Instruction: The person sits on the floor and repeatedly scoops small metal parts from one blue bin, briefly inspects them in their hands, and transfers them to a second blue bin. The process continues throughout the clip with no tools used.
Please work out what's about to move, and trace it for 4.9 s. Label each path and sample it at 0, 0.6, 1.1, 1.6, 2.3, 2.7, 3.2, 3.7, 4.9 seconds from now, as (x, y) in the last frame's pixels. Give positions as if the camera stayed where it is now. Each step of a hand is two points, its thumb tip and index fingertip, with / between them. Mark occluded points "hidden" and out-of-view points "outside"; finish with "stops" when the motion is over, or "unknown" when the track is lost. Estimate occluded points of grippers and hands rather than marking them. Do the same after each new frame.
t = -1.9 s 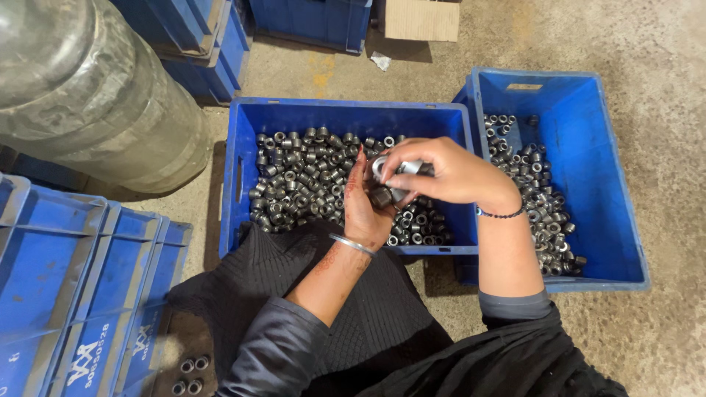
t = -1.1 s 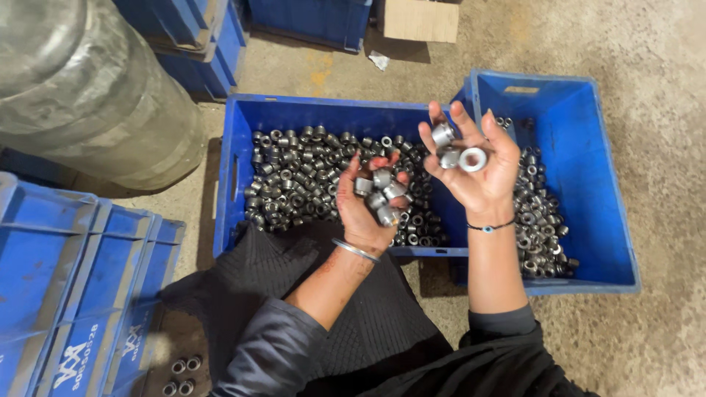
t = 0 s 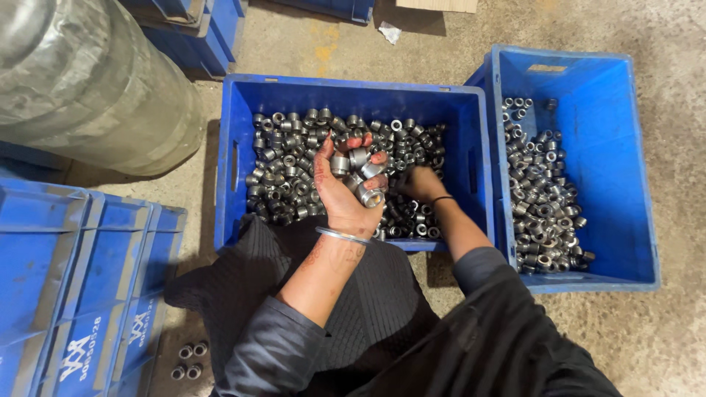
handful of steel bushings: (359, 174) (365, 178) (366, 181) (397, 212) hidden hidden hidden hidden hidden
small handful of steel bushings: (404, 180) (409, 183) (415, 183) (435, 193) (544, 202) hidden hidden hidden hidden
left hand: (324, 136)/(351, 145) (335, 140)/(361, 149) (340, 142)/(364, 156) (401, 173)/(412, 195) (535, 149)/(531, 146) (361, 152)/(367, 155) (350, 143)/(361, 139) stops
right hand: (398, 183)/(406, 180) (411, 201)/(412, 189) (412, 194)/(421, 182) (436, 192)/(441, 178) (570, 205)/(566, 192) (395, 188)/(395, 168) (349, 178)/(357, 156) (361, 174)/(367, 151) (363, 228)/(346, 221)

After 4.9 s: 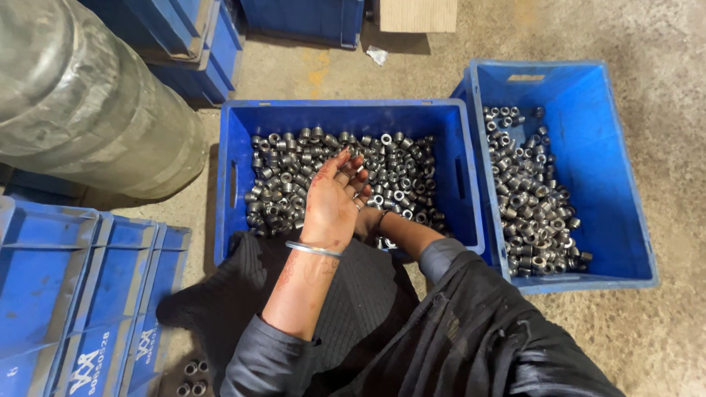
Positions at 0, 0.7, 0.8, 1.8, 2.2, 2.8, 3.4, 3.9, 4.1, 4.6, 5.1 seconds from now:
handful of shiny steel sleeves: hidden hidden hidden hidden hidden hidden (351, 173) (373, 182) (368, 182) (363, 186) (377, 196)
small handful of shiny steel sleeves: hidden hidden hidden hidden hidden hidden (370, 160) (402, 157) (393, 186) (449, 133) (413, 143)
left hand: (338, 160)/(348, 156) (335, 160)/(346, 157) (337, 161)/(346, 158) (340, 163)/(349, 162) (341, 161)/(349, 159) (347, 163)/(354, 162) (330, 158)/(356, 151) (338, 161)/(366, 152) (334, 159)/(362, 154) (334, 165)/(360, 159) (353, 168)/(387, 139)
right hand: (362, 241)/(345, 235) (363, 240)/(347, 235) (362, 240)/(350, 235) (363, 243)/(350, 238) (366, 241)/(350, 236) (369, 241)/(357, 231) (369, 182)/(355, 168) (395, 151)/(384, 138) (374, 192)/(361, 174) (462, 96)/(453, 102) (388, 142)/(386, 129)

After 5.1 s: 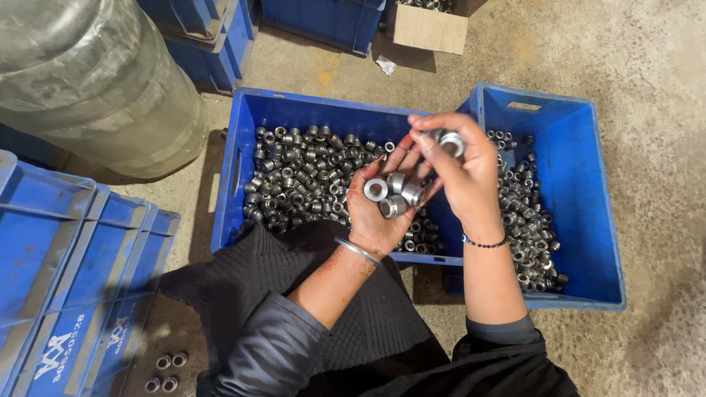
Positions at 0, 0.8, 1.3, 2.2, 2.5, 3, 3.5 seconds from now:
handful of shiny steel sleeves: (393, 193) (346, 152) (334, 150) (338, 156) (346, 158) (349, 162) (364, 169)
small handful of shiny steel sleeves: (446, 143) (394, 162) (392, 160) (388, 155) (408, 163) (409, 178) (422, 187)
left hand: (373, 162)/(410, 139) (314, 128)/(340, 116) (304, 128)/(325, 116) (306, 135)/(329, 127) (318, 135)/(340, 128) (322, 139)/(342, 135) (340, 141)/(367, 136)
right hand: (421, 140)/(421, 127) (381, 176)/(390, 144) (364, 167)/(369, 140) (401, 147)/(393, 142) (427, 143)/(413, 143) (425, 161)/(415, 150) (440, 162)/(430, 150)

